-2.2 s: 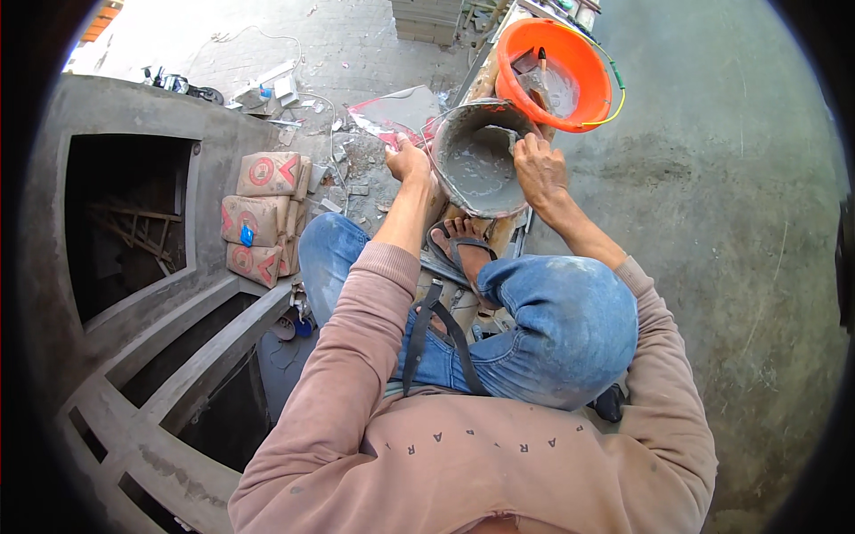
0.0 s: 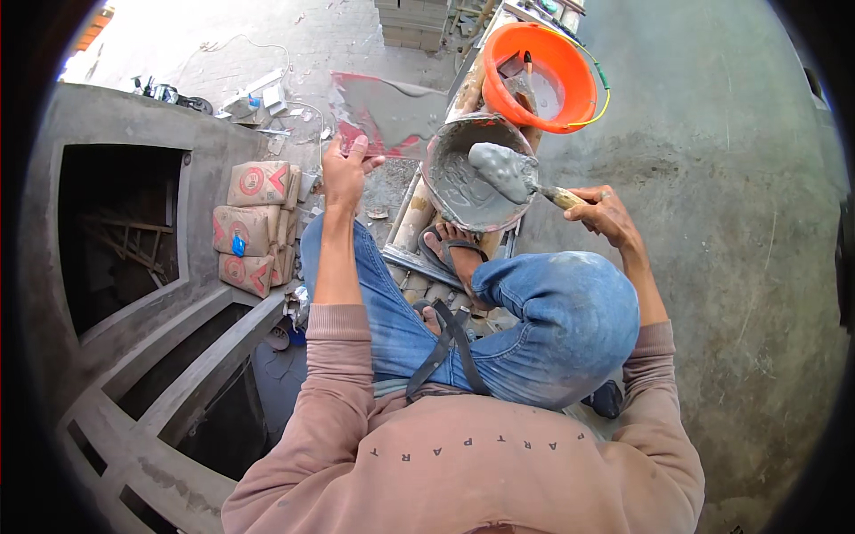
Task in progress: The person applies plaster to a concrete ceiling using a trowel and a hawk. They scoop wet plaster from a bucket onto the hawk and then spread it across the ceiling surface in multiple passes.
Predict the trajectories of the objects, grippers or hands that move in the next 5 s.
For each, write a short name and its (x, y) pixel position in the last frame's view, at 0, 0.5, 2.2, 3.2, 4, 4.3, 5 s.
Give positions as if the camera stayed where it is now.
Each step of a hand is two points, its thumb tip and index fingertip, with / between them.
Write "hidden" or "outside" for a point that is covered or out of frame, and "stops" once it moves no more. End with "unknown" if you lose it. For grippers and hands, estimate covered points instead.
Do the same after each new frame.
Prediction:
red flat plastering board: (387, 116) (462, 149) (396, 104) outside hidden hidden hidden
wooden-handled metal trowel: (516, 176) (515, 144) (491, 177) (495, 266) hidden hidden hidden
left hand: (362, 131)/(353, 124) (428, 156)/(432, 151) (338, 135)/(345, 122) (194, 40)/(216, 22) unknown
right hand: (571, 212)/(560, 192) (573, 197)/(572, 162) (518, 186)/(523, 182) outside outside (502, 1)/outside (557, 203)/(512, 91)

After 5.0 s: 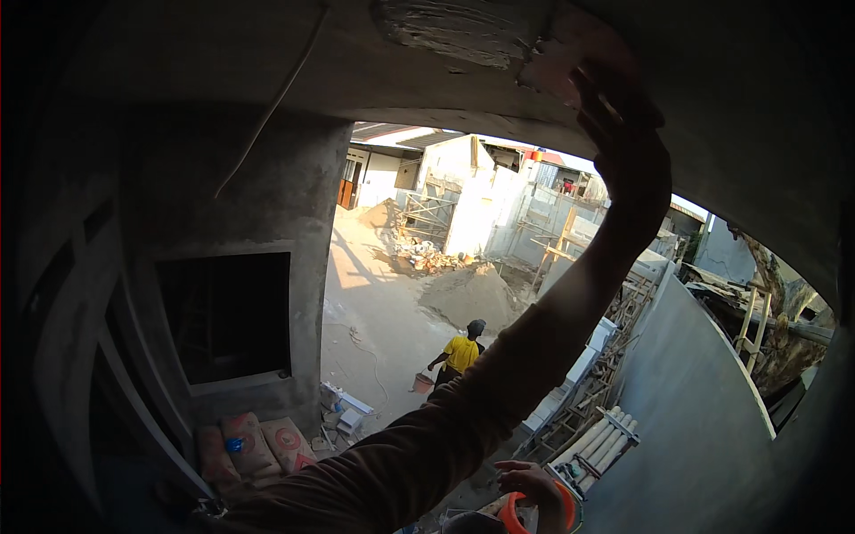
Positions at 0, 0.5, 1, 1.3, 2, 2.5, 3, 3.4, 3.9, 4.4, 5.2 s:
red flat plastering board: (585, 64) (411, 76) (431, 25) (534, 19) outside (330, 25) (336, 13) outside (416, 100) (535, 149) (440, 74)
left hand: (627, 119)/(579, 72) (441, 86)/(437, 73) (475, 76)/(414, 16) (580, 129)/(538, 44) (438, 6)/outside (436, 105)/(359, 40) (359, 22)/(353, 1) (594, 108)/outside (493, 129)/(434, 97) (566, 202)/(539, 156) (456, 80)/(442, 55)
right hand: (510, 498)/(511, 471) (501, 514)/(511, 482) (501, 484)/(493, 469) (498, 490)/(492, 475) (493, 481)/(485, 477) (491, 479)/(484, 475) (483, 479)/(481, 479) (490, 475)/(489, 478) (485, 482)/(483, 483) (510, 504)/(506, 487) (494, 486)/(496, 489)

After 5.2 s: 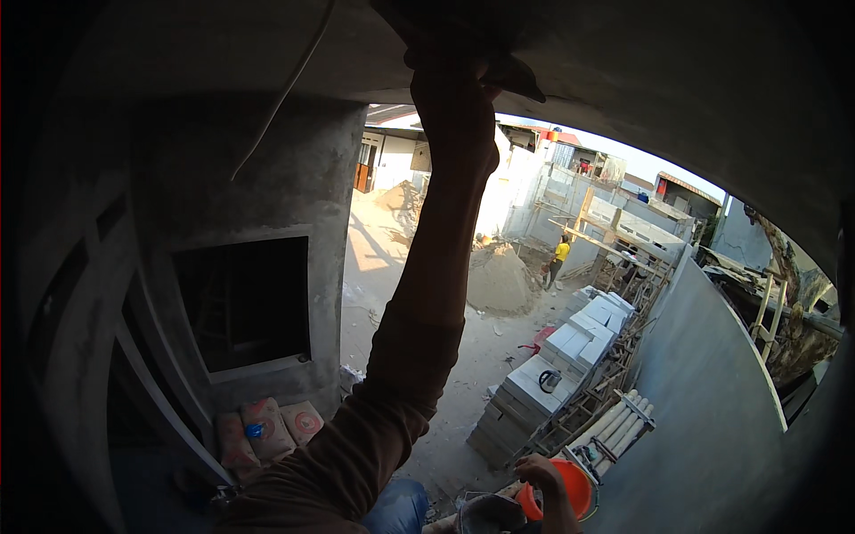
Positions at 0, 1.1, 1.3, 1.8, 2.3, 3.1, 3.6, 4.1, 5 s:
red flat plastering board: (461, 47) (490, 47) (600, 100) (467, 69) (546, 70) (655, 96) (533, 81) (569, 56) (538, 6)
left hand: (477, 52)/(461, 29) (549, 71)/(497, 37) (605, 160)/(585, 107) (472, 62)/(472, 63) (569, 89)/(567, 79) (684, 158)/(654, 102) (536, 76)/(541, 74) (594, 83)/(591, 71) (619, 68)/(572, 9)
right hand: (513, 468)/(516, 471) (529, 472)/(524, 469) (523, 474)/(523, 477) (521, 476)/(523, 480) (520, 474)/(518, 475) (521, 469)/(516, 468) (530, 469)/(520, 463) (531, 477)/(521, 469) (525, 477)/(514, 467)

